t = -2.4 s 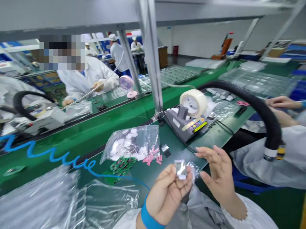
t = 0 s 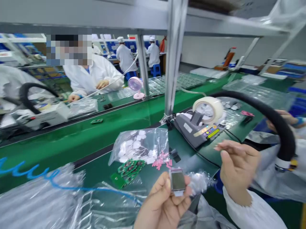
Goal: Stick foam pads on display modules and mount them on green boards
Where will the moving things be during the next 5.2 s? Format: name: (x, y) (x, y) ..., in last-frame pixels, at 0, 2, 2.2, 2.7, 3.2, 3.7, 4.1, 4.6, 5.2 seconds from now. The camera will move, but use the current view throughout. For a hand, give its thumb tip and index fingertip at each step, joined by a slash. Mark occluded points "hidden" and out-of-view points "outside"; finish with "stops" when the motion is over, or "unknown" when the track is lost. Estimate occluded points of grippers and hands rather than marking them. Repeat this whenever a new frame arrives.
small display module with pink strip: (178, 182) hidden hidden (201, 174) (205, 180) (202, 179) (205, 182) (191, 187) (213, 198)
white wiping cloth: hidden (184, 177) (184, 176) (220, 148) (222, 118) (222, 110) stops
left hand: (173, 181)/(173, 176) (195, 172)/(192, 161) (194, 172)/(189, 159) (197, 173)/(200, 169) (196, 180)/(201, 176) (196, 178)/(198, 178) (199, 182)/(196, 185) (185, 185)/(189, 182) (206, 193)/(209, 188)
right hand: (222, 151)/(234, 147) (203, 175)/(196, 170) (207, 176)/(199, 172) (238, 139)/(240, 128) (223, 122)/(225, 114) (230, 157)/(243, 132) (205, 176)/(207, 145) (202, 161)/(200, 139) (219, 216)/(216, 187)

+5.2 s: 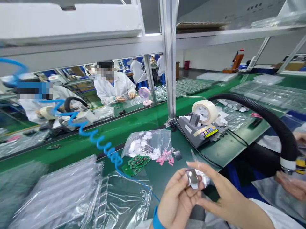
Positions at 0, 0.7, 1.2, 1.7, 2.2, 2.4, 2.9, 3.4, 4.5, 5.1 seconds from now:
small display module with pink strip: (193, 177) (282, 186) (278, 171) (282, 173) (283, 171) (284, 171) outside (204, 181) (171, 179) (173, 178)
left hand: (188, 174)/(191, 171) (282, 181)/(285, 185) (270, 164)/(271, 166) unknown
right hand: (198, 194)/(193, 167) (290, 188)/(292, 171) (287, 172)/(298, 162) (291, 173)/(293, 163) (292, 171)/(292, 160) (293, 173)/(298, 162) outside (210, 189)/(221, 158) (190, 176)/(188, 153) (176, 175)/(180, 181)

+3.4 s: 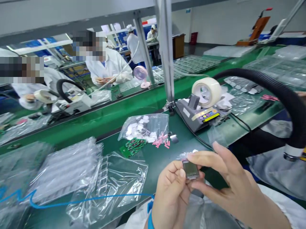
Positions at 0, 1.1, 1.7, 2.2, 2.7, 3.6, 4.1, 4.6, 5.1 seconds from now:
small display module with pink strip: (191, 170) (156, 166) (159, 165) (156, 166) (120, 186) (130, 178) hidden hidden hidden
green circuit board: hidden hidden hidden hidden hidden (124, 189) (138, 193) (130, 203) (126, 208)
left hand: (191, 169)/(193, 170) (153, 167)/(156, 171) (154, 164)/(159, 170) (152, 166)/(155, 175) (117, 189)/(119, 192) (132, 188)/(116, 166) (146, 199)/(117, 170) (148, 203)/(111, 174) (145, 212)/(105, 179)
right hand: (198, 176)/(212, 147) (172, 166)/(174, 141) (161, 163)/(165, 168) (160, 160)/(163, 160) (135, 148)/(138, 148) (128, 180)/(128, 182) (158, 191)/(145, 188) (149, 204)/(139, 202) (152, 199)/(134, 205)

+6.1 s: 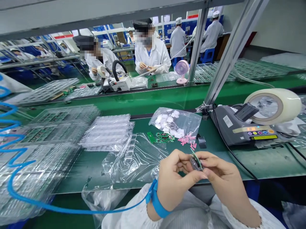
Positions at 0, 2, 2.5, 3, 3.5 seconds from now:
green circuit board: (197, 160) (150, 92) (141, 96) (133, 100) (133, 100)
left hand: (207, 177)/(192, 167) (153, 101)/(151, 101) (145, 94)/(143, 93) (131, 154)/(132, 153) (127, 159)/(124, 162)

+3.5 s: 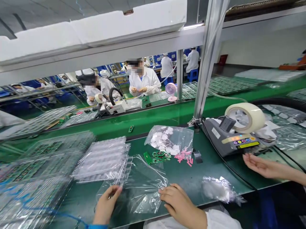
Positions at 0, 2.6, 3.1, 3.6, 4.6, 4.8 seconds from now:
clear plastic display frame: hidden hidden hidden (239, 217) (209, 214) (211, 212)
dark LCD glass panel: hidden hidden hidden (243, 194) (211, 190) (212, 189)

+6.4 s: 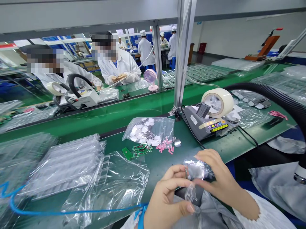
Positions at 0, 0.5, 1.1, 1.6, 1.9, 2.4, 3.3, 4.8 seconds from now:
clear plastic display frame: (191, 194) (172, 206) outside (193, 227) (195, 225) (193, 224) (163, 196) hidden
dark LCD glass panel: (189, 173) (188, 178) (183, 192) (190, 187) (191, 186) (189, 185) (178, 180) (170, 184)
left hand: (196, 213)/(196, 188) (170, 221)/(184, 197) outside/(190, 226) outside/(205, 221) outside/(205, 219) outside/(205, 217) (153, 191)/(172, 186) (164, 187)/(173, 173)
right hand: (194, 174)/(192, 161) (193, 195)/(185, 171) (192, 188)/(192, 178) (194, 178)/(196, 186) (193, 178)/(198, 186) (193, 178)/(196, 187) (196, 167)/(198, 171) (177, 207)/(167, 177)

